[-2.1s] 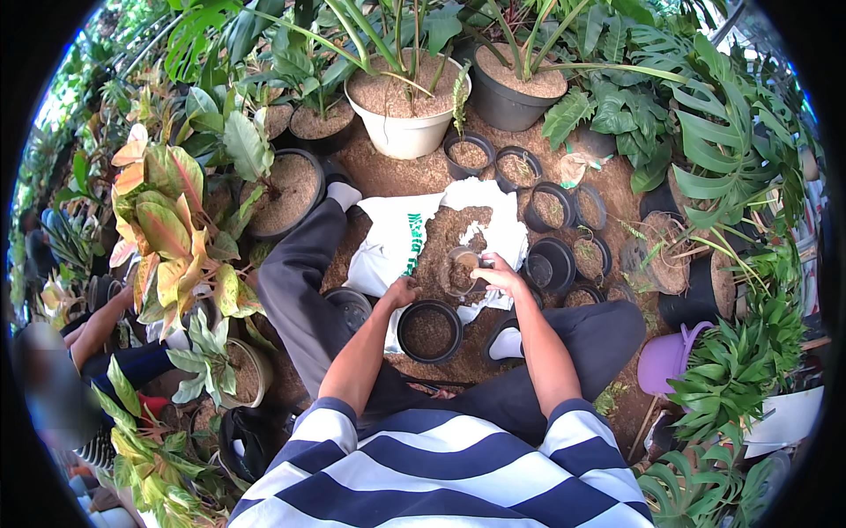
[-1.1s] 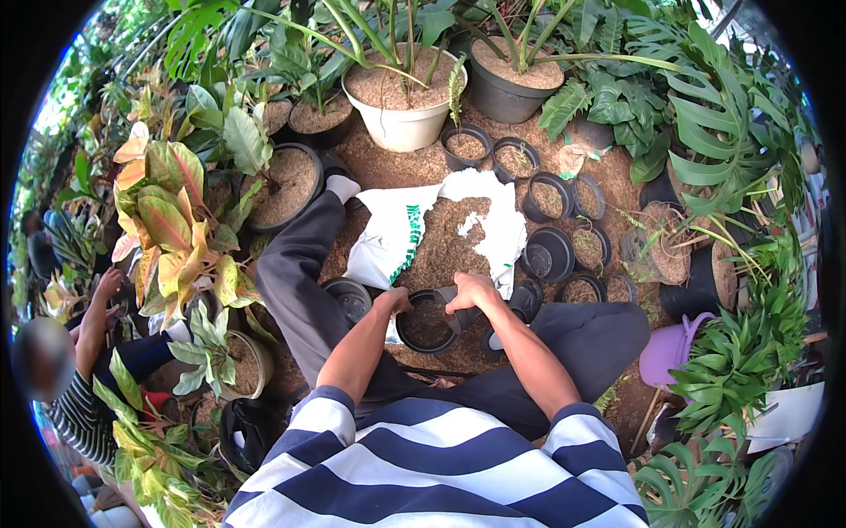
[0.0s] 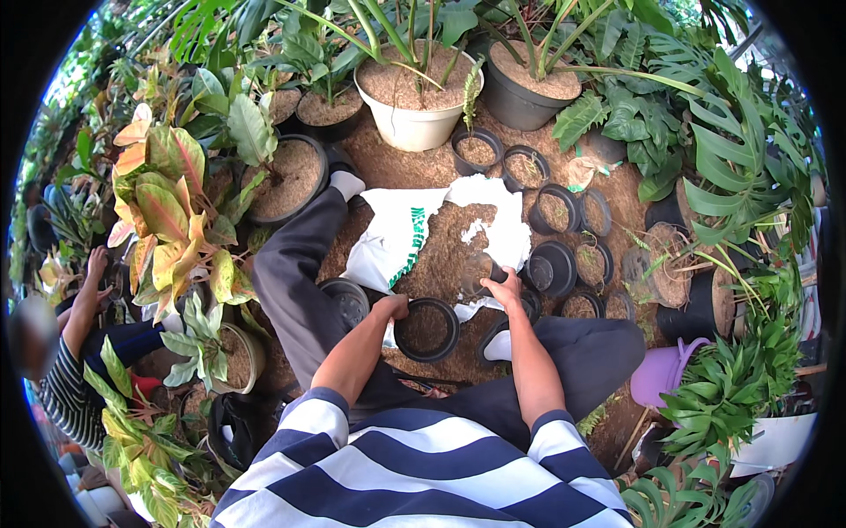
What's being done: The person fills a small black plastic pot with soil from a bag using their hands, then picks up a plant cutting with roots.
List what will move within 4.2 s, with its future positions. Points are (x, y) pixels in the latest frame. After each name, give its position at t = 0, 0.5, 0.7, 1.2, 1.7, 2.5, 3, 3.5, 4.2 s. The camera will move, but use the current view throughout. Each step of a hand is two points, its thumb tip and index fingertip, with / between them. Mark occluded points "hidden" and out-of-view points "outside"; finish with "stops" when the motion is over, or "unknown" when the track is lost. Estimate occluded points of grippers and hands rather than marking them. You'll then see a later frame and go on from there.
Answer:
small gray plastic pot: (488, 273) (499, 248) (480, 247) (464, 260) (461, 258) (453, 311) (464, 315) (455, 299) (488, 281)
right hand: (482, 281)/(505, 266) (482, 260)/(509, 245) (470, 260)/(497, 244) (461, 275)/(478, 253) (466, 264)/(480, 253) (453, 307)/(464, 283) (453, 311)/(467, 290) (458, 294)/(466, 275) (478, 292)/(504, 278)

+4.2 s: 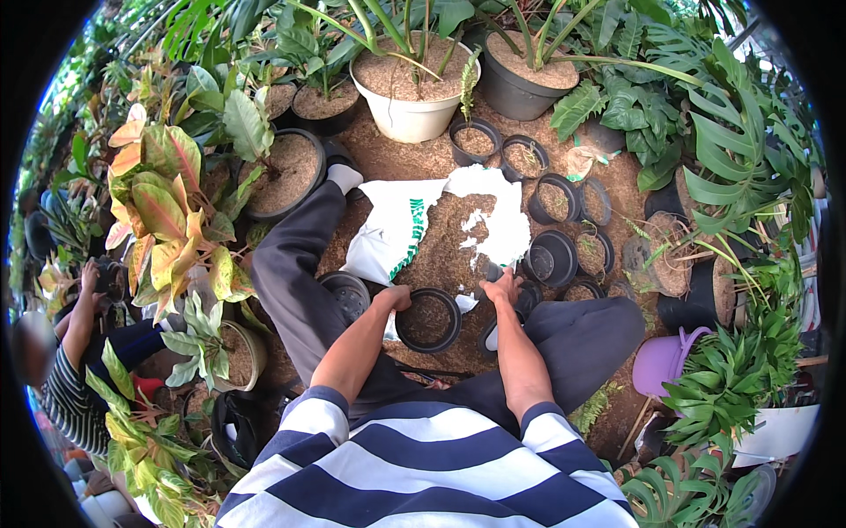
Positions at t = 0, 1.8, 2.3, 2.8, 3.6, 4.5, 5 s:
small gray plastic pot: (490, 272) (464, 306) (469, 312) (466, 267) (473, 251) (468, 261) (456, 298)
right hand: (481, 284)/(507, 269) (463, 301)/(473, 280) (456, 307)/(471, 285) (472, 266)/(487, 254) (460, 263)/(487, 248) (472, 264)/(486, 249) (462, 301)/(470, 273)

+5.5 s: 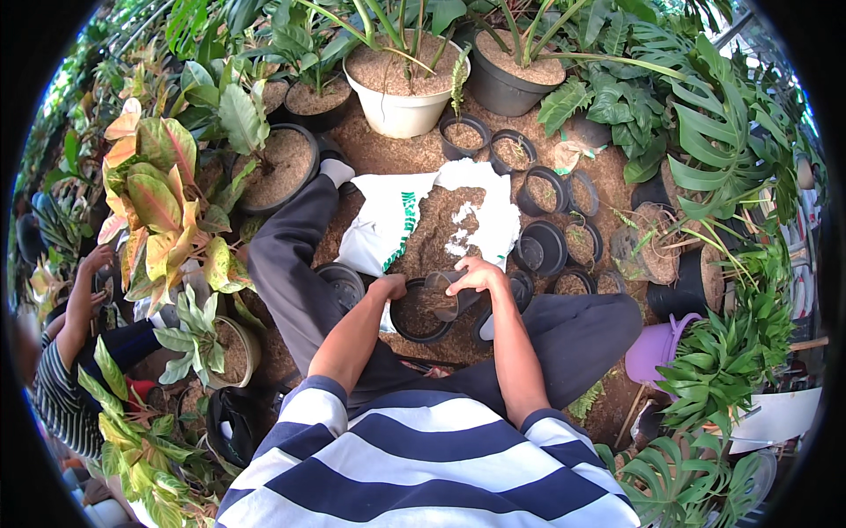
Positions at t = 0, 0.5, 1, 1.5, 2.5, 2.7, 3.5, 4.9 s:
small gray plastic pot: (449, 294) (453, 294) (455, 271) (473, 266) (450, 260) (450, 252) (457, 253) (450, 290)
left hand: (398, 289)/(396, 291) (401, 289)/(399, 291) (399, 291)/(395, 295) (400, 292)/(398, 292) (386, 298)/(381, 299) (390, 299)/(388, 299) (396, 289)/(394, 289) (403, 290)/(399, 289)
right hand: (450, 294)/(459, 266) (451, 295)/(460, 268) (455, 268)/(468, 253) (469, 276)/(491, 258) (448, 267)/(467, 258) (442, 260)/(463, 254) (461, 251)/(476, 242) (452, 285)/(462, 264)

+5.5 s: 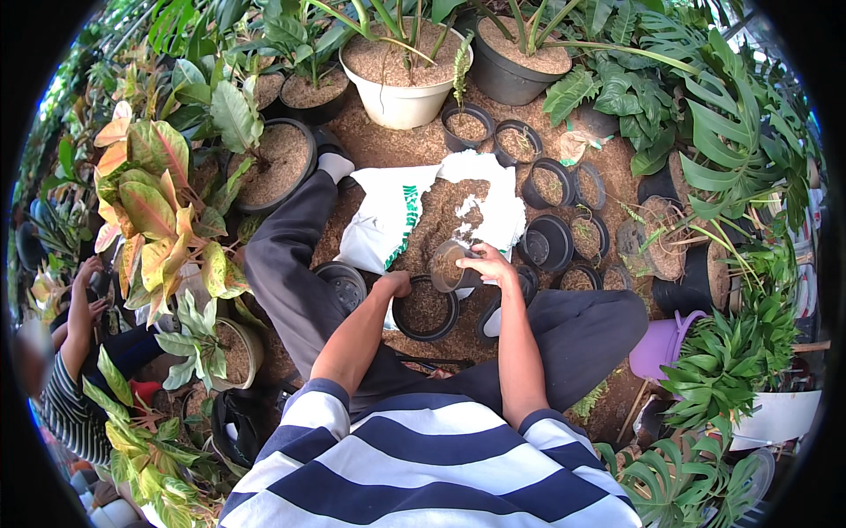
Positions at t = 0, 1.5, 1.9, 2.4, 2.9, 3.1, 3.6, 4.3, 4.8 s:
small gray plastic pot: (455, 267) (461, 294) (452, 291) (454, 271) (462, 294) (460, 291) (459, 253) (468, 240) (468, 240)
right hand: (458, 264)/(474, 250) (454, 288)/(470, 268) (452, 281)/(466, 267) (461, 267)/(472, 253) (457, 286)/(468, 270) (456, 281)/(468, 268) (466, 252)/(481, 246) (441, 279)/(439, 273) (420, 318)/(421, 297)

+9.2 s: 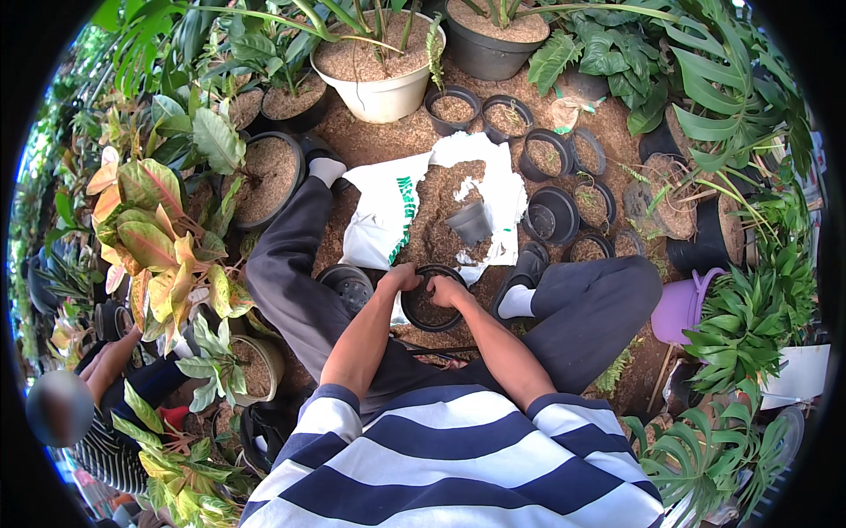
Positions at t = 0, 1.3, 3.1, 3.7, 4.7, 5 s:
fern cutting with root ball: (612, 371) (612, 371) (612, 371) (602, 332) (628, 348) (629, 351)
left hand: (422, 278)/(413, 269) (424, 274)/(418, 265) (628, 330)/(631, 316) (574, 335)/(572, 324) (625, 344)/(632, 337) (608, 367)/(620, 365)
right hand: (434, 302)/(431, 289) (505, 205)/(508, 193) (644, 358)/(655, 362) (589, 342)/(598, 343) (641, 342)/(633, 338) (641, 341)/(641, 334)

